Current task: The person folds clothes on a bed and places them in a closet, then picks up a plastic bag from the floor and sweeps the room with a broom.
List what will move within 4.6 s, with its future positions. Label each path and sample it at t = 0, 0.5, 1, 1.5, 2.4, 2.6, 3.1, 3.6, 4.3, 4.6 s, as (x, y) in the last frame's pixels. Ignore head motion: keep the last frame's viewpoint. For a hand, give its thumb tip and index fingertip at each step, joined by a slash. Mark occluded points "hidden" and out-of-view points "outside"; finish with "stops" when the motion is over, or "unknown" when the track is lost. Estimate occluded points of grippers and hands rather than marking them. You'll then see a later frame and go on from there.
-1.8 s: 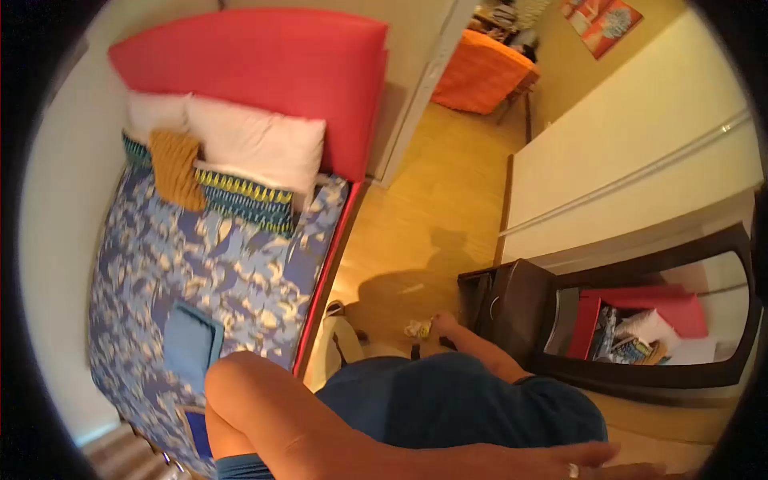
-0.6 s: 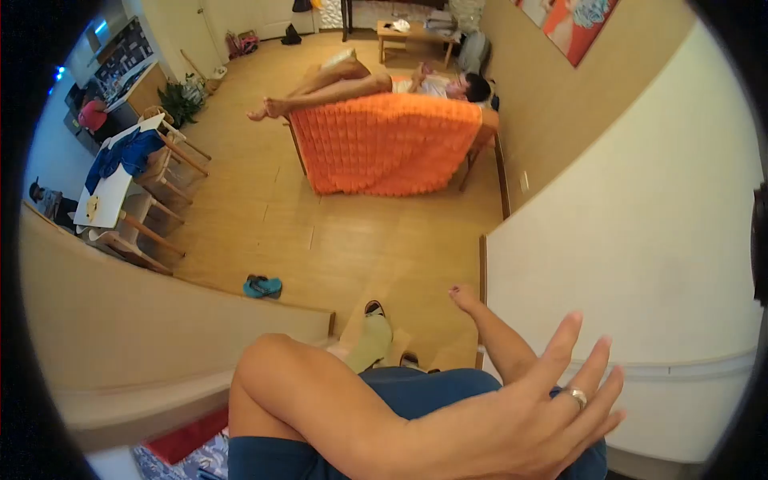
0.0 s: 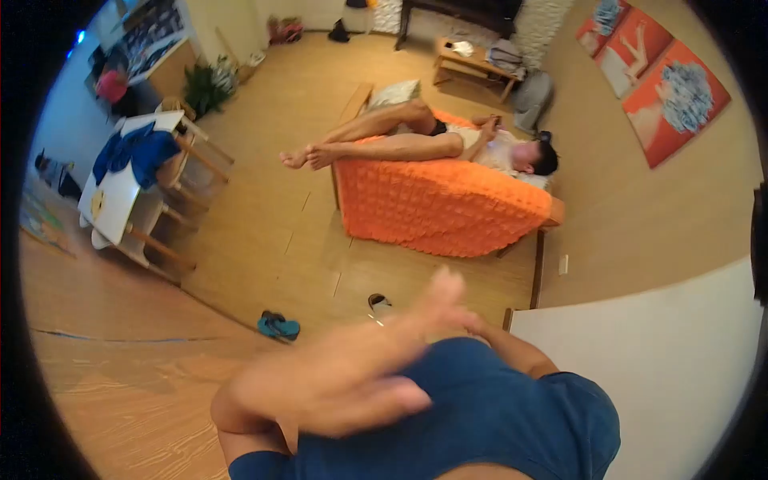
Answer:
left hand: (420, 399)/(437, 283) (206, 282)/(205, 287) (204, 114)/(203, 109) (224, 129)/(225, 127) (369, 25)/(369, 29) (369, 35)/(368, 38) (442, 28)/(440, 33) (501, 30)/(496, 32) (505, 46)/(496, 48) (509, 48)/(505, 51)
right hand: (457, 323)/(460, 326) (256, 204)/(258, 207) (244, 116)/(244, 120) (269, 58)/(270, 61) (382, 69)/(380, 72) (424, 48)/(423, 50) (442, 84)/(438, 85) (526, 87)/(524, 88) (523, 53)/(524, 60) (518, 52)/(518, 55)

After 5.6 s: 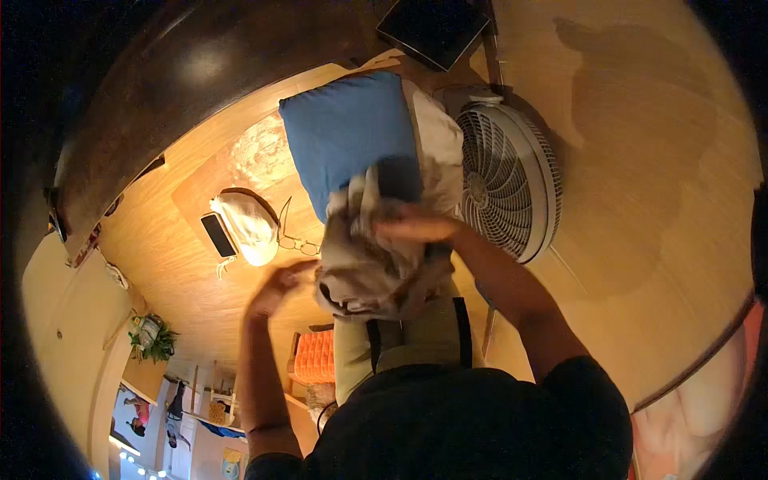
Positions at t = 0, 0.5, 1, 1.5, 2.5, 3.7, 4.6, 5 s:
blue cloth: (352, 132) (347, 150) (294, 276) (298, 352) (400, 333) (378, 231) (290, 428) (242, 440)
crumpled taupe cloth: (378, 252) (387, 283) (378, 320) (359, 273) (337, 301) (325, 146) outside hidden
left hand: (308, 279)/(315, 261) (388, 262)/(393, 241) (381, 274)/(386, 255) (380, 286)/(387, 272) (353, 284)/(360, 276) (259, 167)/(279, 157) outside/(212, 474) outside
right hand: (380, 234)/(396, 234) (383, 138)/(410, 120) (361, 295)/(356, 263) (383, 348)/(372, 343) (445, 332)/(452, 300) (398, 189)/(397, 170) (306, 426)/(298, 405) (229, 448)/(229, 443)

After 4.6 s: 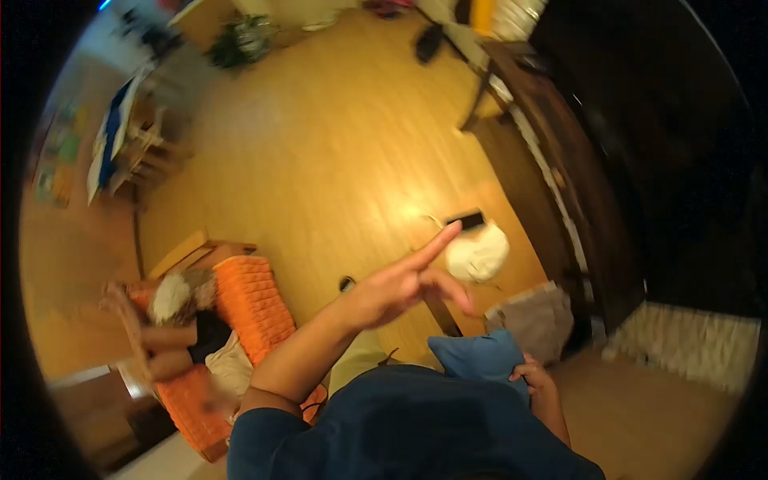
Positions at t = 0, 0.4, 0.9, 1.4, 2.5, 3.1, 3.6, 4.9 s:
blue cloth: (482, 360) (259, 226) (110, 164) (85, 210) (74, 282) (82, 345) (102, 385) (92, 409)
right hand: (515, 374)/(504, 359) (276, 203)/(270, 199) (118, 127)/(114, 131) (86, 185)/(90, 193) (70, 299)/(76, 302) (77, 344)/(80, 348) (98, 384)/(103, 389) (93, 413)/(91, 411)

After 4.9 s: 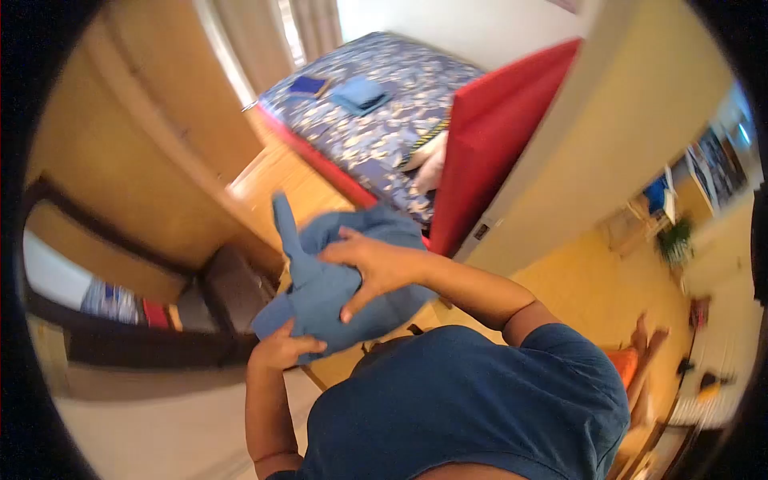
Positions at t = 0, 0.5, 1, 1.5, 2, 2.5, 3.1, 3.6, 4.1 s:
blue cloth: (342, 282) (416, 289) (422, 258) (323, 301) (300, 221) (284, 255) (315, 102) (352, 96) (362, 121)
left hand: (320, 346)/(321, 312) (365, 295)/(363, 286) (302, 230)/(307, 228) (190, 153)/(197, 144) (249, 201)/(264, 181) (219, 268)/(220, 252) (284, 92)/(285, 87) (315, 140)/(318, 137) (320, 128)/(322, 128)
right hand: (351, 318)/(318, 269) (413, 269)/(418, 253) (472, 277)/(464, 248) (459, 317)/(418, 290) (320, 179)/(309, 163) (351, 235)/(346, 210) (346, 92)/(351, 83) (383, 148)/(381, 141) (379, 133)/(378, 141)

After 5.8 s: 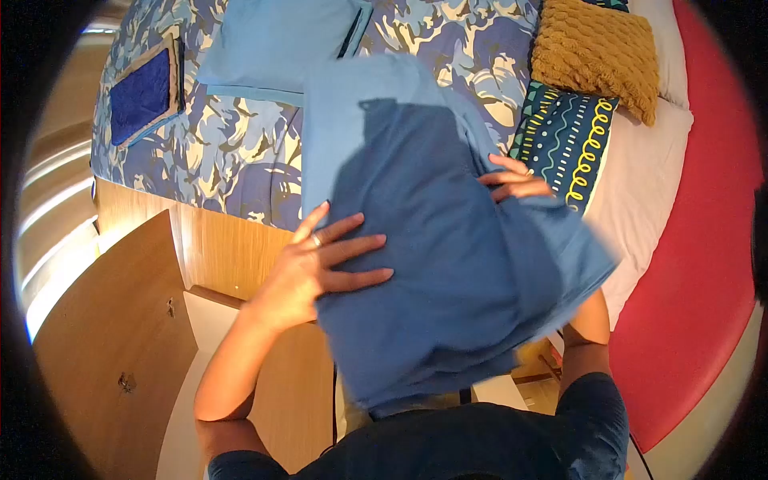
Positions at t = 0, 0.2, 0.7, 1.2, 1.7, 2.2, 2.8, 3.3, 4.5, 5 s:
blue cloth: (426, 234) (396, 209) (403, 143) (394, 156) (389, 158) (265, 10) (250, 32) (243, 39) (229, 18) (229, 18)
folded navy and tan cloth stack: (144, 94) (144, 94) (144, 94) (144, 94) (144, 94) (144, 94) (144, 94) (144, 94) (124, 102) (132, 95)
left hand: (350, 294)/(383, 275) (350, 280)/(376, 273) (340, 165)/(344, 167) (333, 177)/(315, 170) (339, 168)/(311, 169) (171, 23)/(172, 41) (209, 44)/(211, 50) (204, 58)/(205, 70) (101, 125)/(110, 115) (99, 135)/(115, 114)
right hand: (509, 216)/(493, 207) (456, 241)/(448, 233) (464, 163)/(452, 166) (444, 158)/(456, 159) (446, 162)/(452, 162) (383, 24)/(373, 41) (311, 27)/(330, 36) (295, 54)/(338, 55) (193, 63)/(211, 33) (170, 25)/(165, 47)

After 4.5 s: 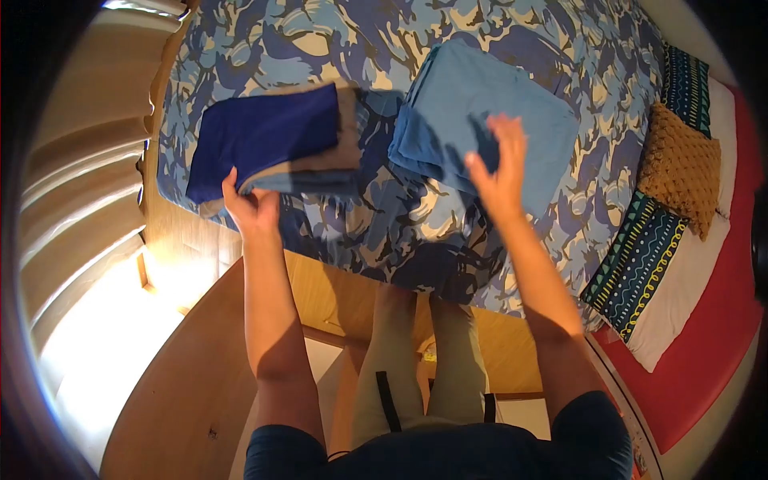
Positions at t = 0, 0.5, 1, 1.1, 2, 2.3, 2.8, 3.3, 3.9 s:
folded navy and tan cloth stack: (274, 138) (440, 210) (502, 131) (519, 137) (469, 210) (425, 339) (347, 397) (285, 423) (281, 423)
left hand: (235, 169)/(247, 153) (368, 258)/(379, 216) (432, 168)/(398, 166) (427, 128)/(372, 128) (423, 219)/(418, 209) (395, 364)/(392, 346) (358, 413)/(370, 394) (316, 420)/(325, 405) (305, 417)/(312, 408)
right hand: (465, 157)/(489, 125) (600, 208)/(528, 179) (548, 163)/(550, 155) (553, 164)/(555, 159) (521, 224)/(504, 223) (479, 322)/(475, 318) (359, 366)/(380, 341) (263, 396)/(269, 382) (265, 395)/(264, 383)

